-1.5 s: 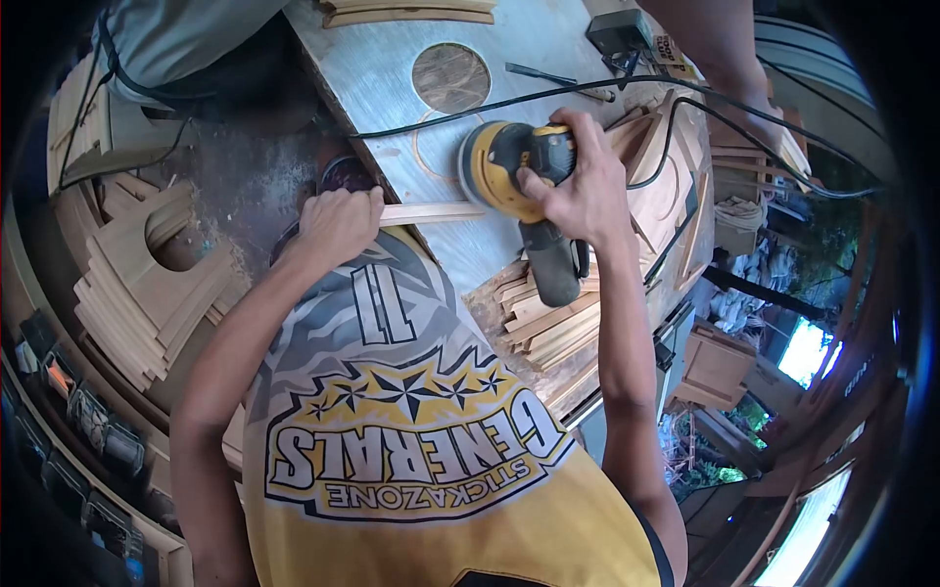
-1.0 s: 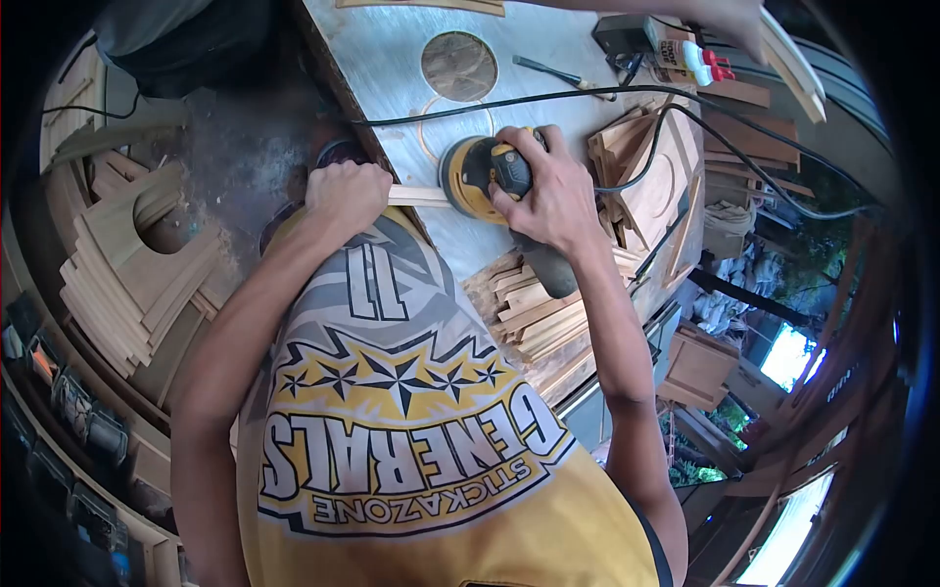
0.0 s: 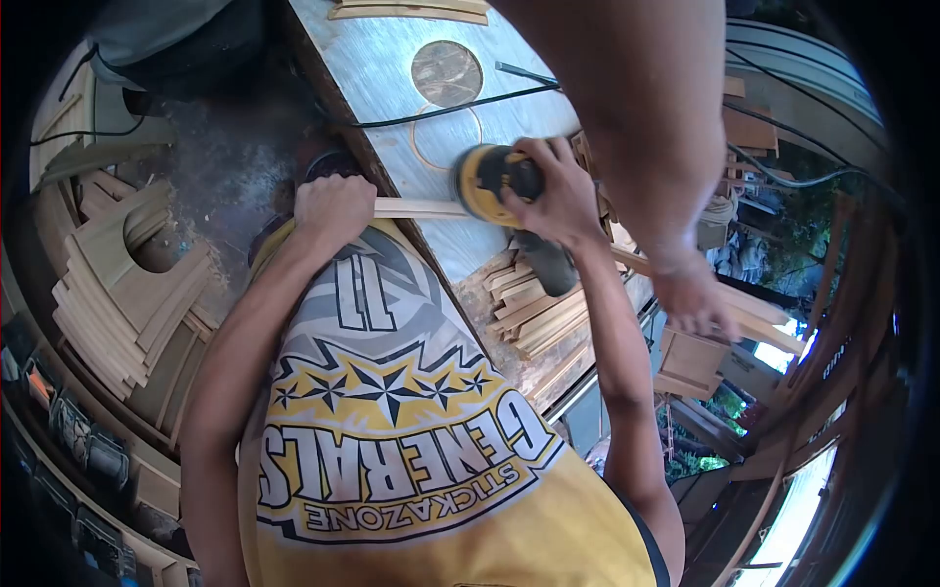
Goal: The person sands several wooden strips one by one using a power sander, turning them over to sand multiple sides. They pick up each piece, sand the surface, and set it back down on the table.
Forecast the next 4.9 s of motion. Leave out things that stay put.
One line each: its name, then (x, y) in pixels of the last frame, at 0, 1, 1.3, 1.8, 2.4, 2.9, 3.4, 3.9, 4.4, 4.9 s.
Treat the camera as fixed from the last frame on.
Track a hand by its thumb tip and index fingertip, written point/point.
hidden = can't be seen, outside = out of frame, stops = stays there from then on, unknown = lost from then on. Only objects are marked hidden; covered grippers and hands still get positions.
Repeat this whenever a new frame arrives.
yellow and black power sander: (502, 185) (448, 191) (478, 193) (517, 191) (450, 189) (538, 144) (539, 125) (535, 129) (558, 120) (538, 134)
pale wooden strip: (411, 208) (387, 209) (399, 204) (389, 200) (381, 202) (491, 151) (657, 208) (633, 277) hidden hidden
tan wooden strip: hidden hidden hidden hidden hidden (458, 13) (458, 13) (458, 13) (458, 13) (394, 47)
left hand: (363, 185)/(352, 199) (366, 176)/(347, 198) (362, 172)/(343, 196) (344, 170)/(326, 196) (367, 168)/(347, 193) (413, 179)/(383, 186) (630, 239)/(556, 217) (622, 286)/(599, 279) (417, 53)/(410, 17) (356, 69)/(347, 52)
right hand: (509, 188)/(514, 147) (457, 211)/(449, 157) (486, 205)/(484, 156) (529, 201)/(532, 156) (463, 206)/(453, 155) (534, 141)/(557, 99) (534, 127)/(563, 92) (527, 126)/(561, 95) (537, 110)/(572, 103) (531, 130)/(571, 106)

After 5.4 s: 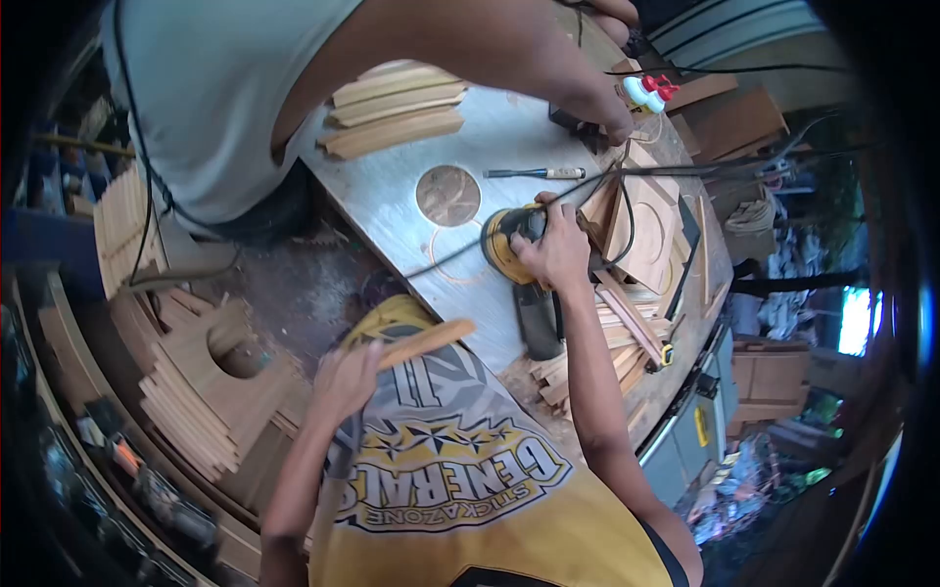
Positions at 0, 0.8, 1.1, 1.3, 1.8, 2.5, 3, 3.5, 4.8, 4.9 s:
yellow and black power sander: (519, 242) (472, 283) (470, 289) (469, 287) (487, 280) (464, 279) (454, 281) (527, 280) (482, 281) (471, 286)
tan wooden strip: (411, 346) (437, 304) (440, 305) (440, 303) (437, 301) (433, 301) (428, 302) (434, 294) stops
left hand: (372, 345)/(372, 351) (422, 296)/(408, 305) (421, 295)/(409, 304) (424, 293)/(412, 302) (410, 284)/(396, 304) (417, 284)/(400, 304) (418, 286)/(402, 303) (411, 276)/(394, 295) (413, 271)/(399, 289) (415, 272)/(401, 288)
right hand: (520, 233)/(542, 197) (479, 282)/(474, 238) (477, 283)/(474, 250) (473, 280)/(468, 241) (496, 281)/(492, 240) (473, 285)/(469, 244) (466, 288)/(458, 246) (530, 284)/(534, 243) (490, 289)/(487, 249) (477, 298)/(475, 257)

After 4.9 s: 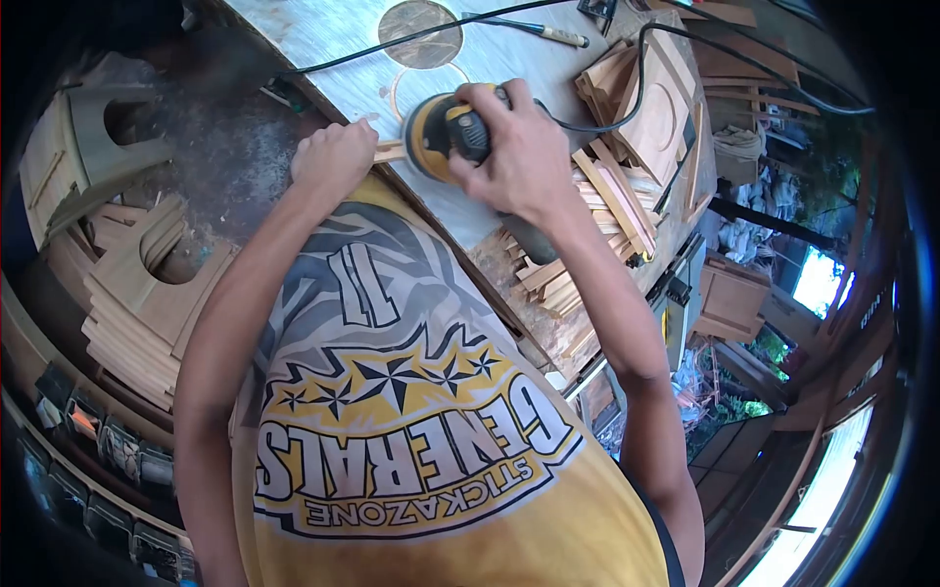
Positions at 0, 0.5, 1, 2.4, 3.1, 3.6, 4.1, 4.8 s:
yellow and black power sander: (451, 136) (441, 135) (426, 137) (527, 108) (520, 100) (522, 103) (443, 92) (449, 98)
tan wooden strip: (389, 151) (387, 146) (378, 149) (340, 5) (362, 108) (372, 141) (383, 132) (378, 123)
left hand: (369, 123)/(350, 146) (364, 119)/(352, 146) (363, 119)/(352, 143) (382, 106)/(357, 55) (312, 127)/(296, 121) (333, 141)/(313, 165) (353, 119)/(331, 145) (345, 105)/(323, 131)
right hand: (457, 153)/(459, 99) (444, 158)/(440, 104) (436, 161)/(431, 109) (533, 111)/(549, 65) (523, 105)/(546, 62) (534, 98)/(548, 52) (454, 91)/(451, 40) (462, 105)/(456, 52)

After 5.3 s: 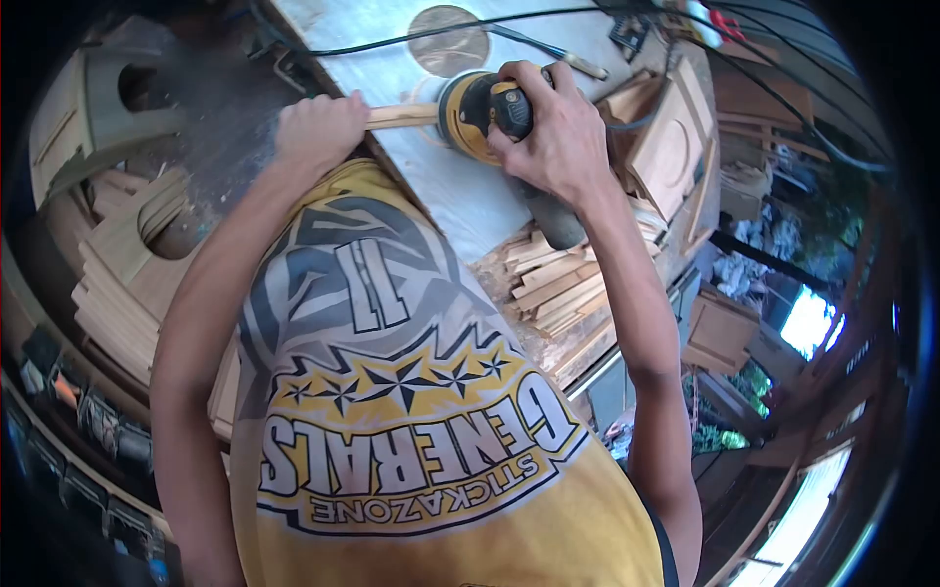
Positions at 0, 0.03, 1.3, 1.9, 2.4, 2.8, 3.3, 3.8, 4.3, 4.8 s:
yellow and black power sander: (489, 116) (503, 116) (453, 111) (442, 107) (560, 116) (535, 123) (530, 108) (550, 106) (570, 103) (555, 88)
tan wooden strip: (394, 116) (400, 114) (388, 120) (384, 125) (511, 130) (692, 202) (675, 273) hidden hidden hidden
left hand: (368, 92)/(340, 123) (365, 91)/(338, 122) (370, 97)/(343, 125) (369, 98)/(341, 128) (397, 194)/(346, 180) (626, 332)/(596, 280) (658, 289)/(642, 264) (689, 259)/(695, 255) outside outside
right hand: (501, 125)/(508, 73) (516, 123)/(526, 73) (461, 121)/(467, 65) (455, 127)/(460, 69) (555, 110)/(579, 67) (531, 103)/(560, 57) (529, 90)/(555, 64) (533, 117)/(575, 83) (560, 99)/(604, 88) (544, 86)/(588, 64)

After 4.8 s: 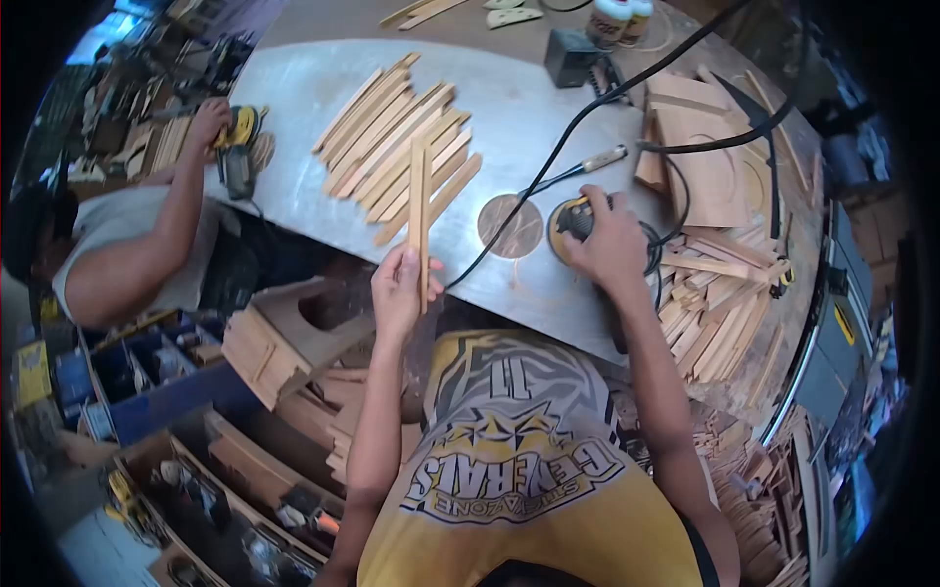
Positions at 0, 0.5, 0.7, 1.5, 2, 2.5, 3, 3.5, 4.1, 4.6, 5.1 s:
yellow and black power sander: (579, 229) (572, 239) (566, 241) (536, 298) (554, 282) (566, 260) (531, 295) (544, 302) (534, 310) (596, 243) (582, 242)
grooved wooden strip: (419, 220) (509, 345) (519, 336) (523, 320) (529, 320) (521, 312) (516, 316) (522, 309) (516, 320) (497, 336) (519, 329)
left hand: (407, 241)/(427, 244) (480, 335)/(470, 355) (492, 324)/(478, 343) (497, 312)/(490, 332) (495, 309)/(487, 330) (493, 323)/(493, 327) (493, 310)/(485, 322) (498, 302)/(491, 314) (500, 308)/(491, 316) (436, 354)/(435, 365) (441, 352)/(438, 364)
right hand: (572, 232)/(584, 188) (566, 245)/(573, 199) (566, 245)/(567, 197) (544, 307)/(526, 266) (562, 289)/(546, 247) (572, 260)/(560, 210) (537, 301)/(513, 260) (549, 308)/(529, 271) (539, 313)/(525, 278) (602, 244)/(593, 200) (584, 245)/(580, 202)

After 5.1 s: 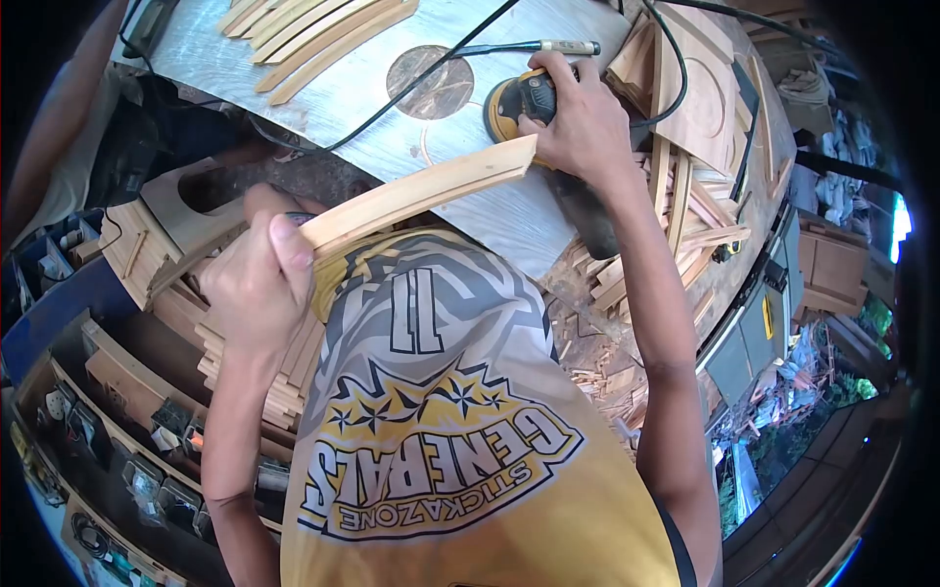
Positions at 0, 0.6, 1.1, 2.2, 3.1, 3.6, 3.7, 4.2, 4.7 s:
yellow and black power sander: (526, 110) (538, 109) (549, 105) (538, 105) (541, 104) (443, 158) (448, 165) (444, 163) (452, 158)
grooved wooden strip: (416, 194) (306, 129) (358, 131) (349, 169) (421, 178) (407, 179) (408, 178) stops
left hand: (288, 211)/(286, 235) (379, 138)/(352, 77) (361, 115)/(372, 71) (316, 186)/(318, 173) (372, 180)/(369, 198) (371, 167)/(365, 194) stops
right hand: (529, 114)/(538, 62) (535, 114)/(547, 60) (541, 110)/(562, 60) (534, 101)/(557, 51) (545, 104)/(556, 50) (456, 162)/(434, 106) (462, 168)/(437, 114) stops

